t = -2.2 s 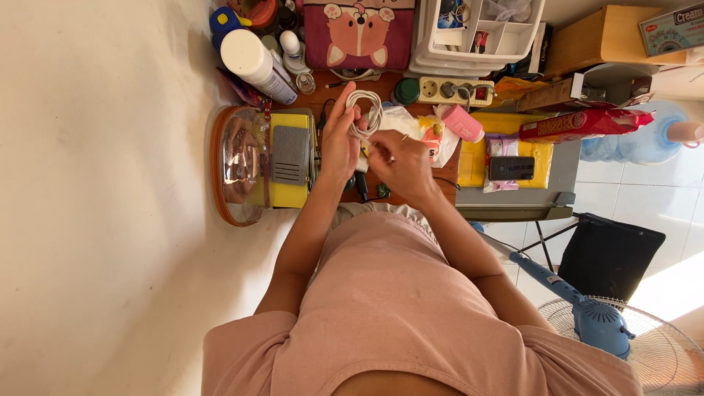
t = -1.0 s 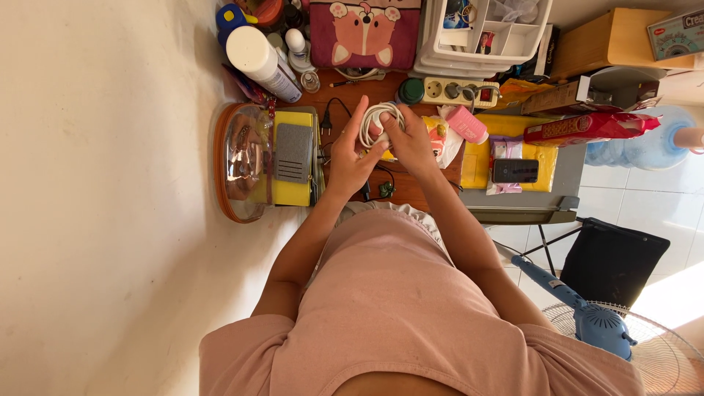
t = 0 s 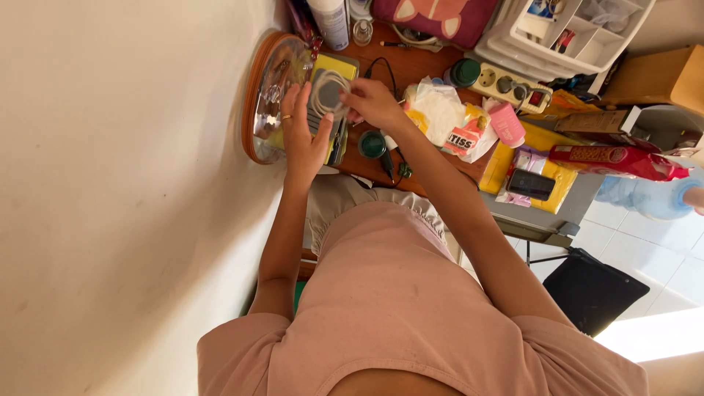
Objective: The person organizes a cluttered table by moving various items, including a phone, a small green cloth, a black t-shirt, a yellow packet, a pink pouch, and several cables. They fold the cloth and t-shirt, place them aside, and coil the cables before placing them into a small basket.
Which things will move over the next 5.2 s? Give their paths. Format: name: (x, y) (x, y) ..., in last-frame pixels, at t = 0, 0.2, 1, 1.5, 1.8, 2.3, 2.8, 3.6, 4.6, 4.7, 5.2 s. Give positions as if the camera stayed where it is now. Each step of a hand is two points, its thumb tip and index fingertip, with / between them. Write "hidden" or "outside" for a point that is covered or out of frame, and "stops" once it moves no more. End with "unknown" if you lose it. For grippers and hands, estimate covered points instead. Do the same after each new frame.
coiled white cable: (329, 93) (313, 89) (318, 86) (318, 86) (318, 86) (318, 86) (318, 86) (318, 86) (296, 95) (294, 97) (296, 103)
black power adapter: (386, 162) (386, 162) (386, 162) (415, 146) (500, 71) (423, 76) (425, 81) (311, 93) (310, 104) (309, 106) hidden
white charger with black cable: (389, 141) (389, 141) (389, 141) (402, 131) (487, 42) (428, 63) stops
gray card wallet: (329, 98) (329, 98) (329, 98) (329, 98) (329, 98) (329, 98) (329, 98) (329, 98) (320, 76) stops
left hand: (331, 114)/(310, 84) (334, 134)/(324, 110) (342, 124)/(341, 103) (375, 139)/(383, 128) (400, 141)/(411, 129) (398, 115)/(405, 98) (417, 107)/(421, 79) (324, 137)/(322, 121) (320, 118)/(326, 102) (319, 117)/(325, 103) (344, 120)/(333, 83)
right hand: (342, 96)/(341, 92) (327, 88)/(330, 82) (387, 169)/(386, 155) (426, 164)/(425, 145) (512, 98)/(515, 71) (430, 93)/(433, 79) (428, 94)/(432, 83) (314, 78)/(324, 84) (335, 68)/(330, 54) (336, 65)/(333, 49) (337, 67)/(336, 47)

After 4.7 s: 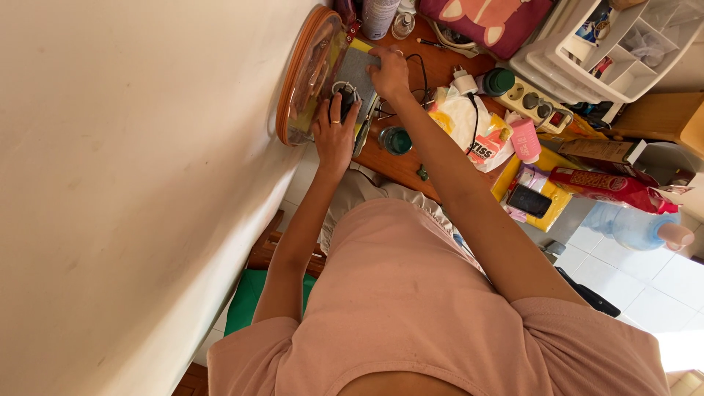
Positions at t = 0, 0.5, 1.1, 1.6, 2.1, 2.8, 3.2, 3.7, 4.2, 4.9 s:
coiled white cable: (345, 91) (349, 100) (354, 110) (358, 125) stops
black power adapter: (347, 102) hidden hidden hidden (330, 142) (346, 106) (347, 111) (354, 121) stops
white charger with black cable: (465, 84) (465, 84) (465, 84) (465, 84) (465, 84) (465, 84) (465, 84) (465, 84) (458, 99) (464, 191)
left hand: (347, 115)/(359, 102) (368, 122)/(369, 84) (363, 117)/(356, 90) (364, 148)/(349, 115) (342, 161)/(334, 141) (351, 135)/(346, 133) (359, 142)/(338, 129) (349, 142)/(340, 126) (387, 134)/(389, 122) (481, 187)/(479, 194)
right hand: (370, 67)/(370, 50) (372, 69)/(374, 49) (371, 77)/(369, 69) (345, 135)/(348, 133) (344, 147)/(341, 131) (353, 89)/(350, 85) (353, 98)/(345, 86) (392, 74)/(390, 59) (462, 121)/(463, 119) (495, 186)/(497, 173)

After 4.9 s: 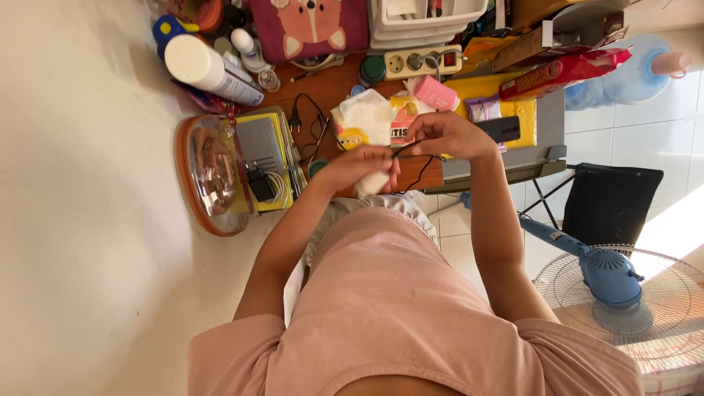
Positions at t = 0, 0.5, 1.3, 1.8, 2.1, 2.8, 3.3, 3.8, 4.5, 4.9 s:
white charger with black cable: (374, 180) (361, 159) (319, 226) (322, 231) (339, 197) (337, 189) (322, 237) (297, 221) (294, 230) (298, 223)
left hand: (393, 164)/(396, 170) (358, 177)/(390, 141) (337, 216)/(365, 185) (332, 207)/(360, 176) (358, 221)/(349, 213) (361, 201)/(349, 210) (327, 198)/(339, 217) (306, 181)/(321, 190) (305, 193)/(314, 206) (310, 179)/(306, 186)
right hand: (413, 150)/(407, 138) (413, 177)/(415, 179) (352, 179)/(358, 190) (349, 165)/(342, 172) (357, 201)/(358, 206) (360, 190)/(362, 186) (341, 161)/(325, 174) (319, 178)/(303, 163) (313, 204)/(298, 162) (308, 182)/(285, 171)

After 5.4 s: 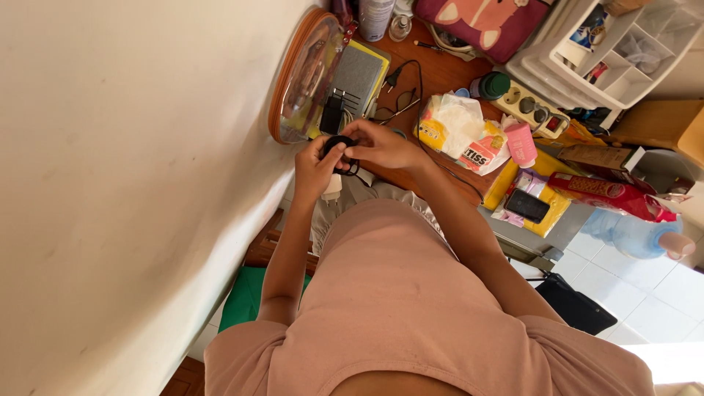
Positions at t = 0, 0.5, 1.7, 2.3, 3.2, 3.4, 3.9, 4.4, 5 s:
coiled white cable: (345, 119) hidden (341, 128) (378, 111) (401, 106) (395, 103) (396, 114) (400, 103) (394, 97)
black power adapter: (331, 114) (321, 107) (367, 108) (419, 98) (441, 100) (442, 100) (437, 104) (430, 132) (433, 111)
white charger with black cable: (333, 179) (308, 178) (337, 162) (367, 150) (385, 118) (380, 114) (379, 126) (380, 113) (373, 127)
left hand: (346, 145)/(345, 148) (308, 148)/(308, 152) (322, 115)/(328, 124) (377, 103)/(375, 108) (397, 104)/(395, 101) (389, 103)/(387, 100) (393, 120)/(392, 117) (393, 90)/(386, 91) (398, 88)/(393, 96)
right hand: (344, 153)/(340, 137) (347, 134)/(323, 123) (356, 133)/(342, 125) (399, 95)/(405, 85) (409, 113)/(416, 91) (406, 114)/(418, 85) (402, 122)/(407, 99) (401, 137)/(403, 123) (404, 116)/(411, 104)

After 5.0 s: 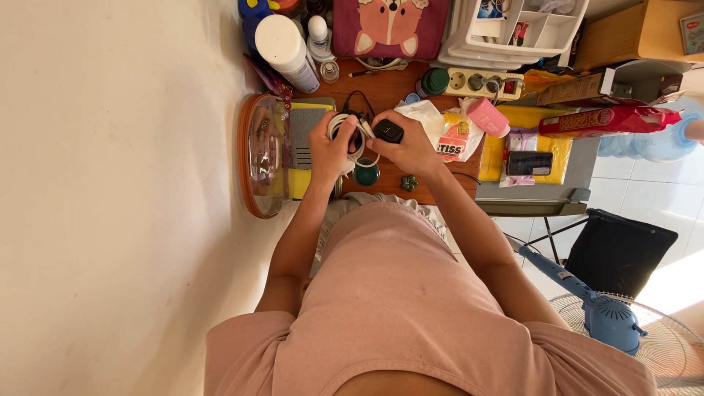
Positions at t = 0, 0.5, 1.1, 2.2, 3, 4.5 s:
coiled white cable: (348, 136) (340, 128) (340, 127) (355, 120) (353, 117) (365, 50)
black power adapter: (388, 132) (381, 141) (391, 130) (386, 158) (398, 152) hidden
white charger with black cable: (347, 162) (346, 156) (348, 152) (346, 128) (357, 141) (355, 85)
pink corgi-print pouch: (391, 20) (391, 20) (391, 20) (391, 20) (391, 20) (527, 100)
left hand: (354, 119)/(353, 126) (337, 117)/(339, 121) (334, 107)/(338, 121) (323, 111)/(331, 107) (342, 109)/(340, 97) (363, 32)/(365, 48)
right hand: (369, 140)/(372, 126) (359, 149)/(360, 124) (368, 148)/(369, 118) (372, 149)/(363, 136) (377, 151)/(359, 135) (562, 153)/(571, 129)

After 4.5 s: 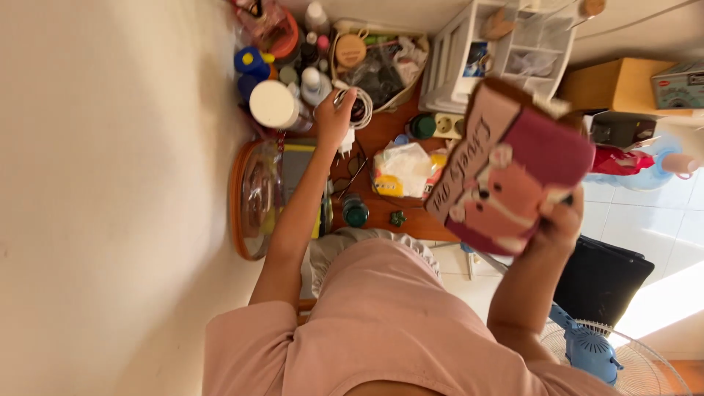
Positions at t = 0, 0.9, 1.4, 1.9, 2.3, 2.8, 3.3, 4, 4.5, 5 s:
coiled white cable: (355, 107) (414, 27) (394, 18) (389, 52) stops
white charger with black cable: (347, 139) (410, 36) (372, 50) (367, 72) stops
pink corgi-print pouch: (508, 167) (439, 142) (304, 219) (351, 214) (375, 194) (376, 195) (363, 206) (330, 225) (292, 196) (288, 205)
clear bag with orange trim: (256, 199) (256, 199) (256, 199) (256, 199) (254, 181) (255, 181) (244, 178) (195, 209) (231, 201) (238, 189)
gray card wallet: (297, 172) (297, 172) (297, 172) (297, 172) (297, 172) (297, 161) (251, 191) (208, 236) (235, 227) (239, 205)
left hand: (353, 89)/(355, 100) (410, 166)/(410, 154) (306, 236)/(289, 214) (350, 228)/(343, 200) (274, 216)/(232, 210) (329, 175)/(290, 155) (260, 210)/(247, 203) (207, 258)/(190, 260) (234, 244)/(218, 243) (237, 208)/(241, 203)
right hand: (542, 210)/(549, 187) (465, 148)/(463, 137) (383, 15)/(400, 18) (380, 211)/(369, 175) (394, 189)/(389, 177) (393, 190)/(393, 169) (381, 201)/(375, 177) (344, 216)/(337, 192) (294, 200)/(298, 181) (309, 207)/(316, 173)

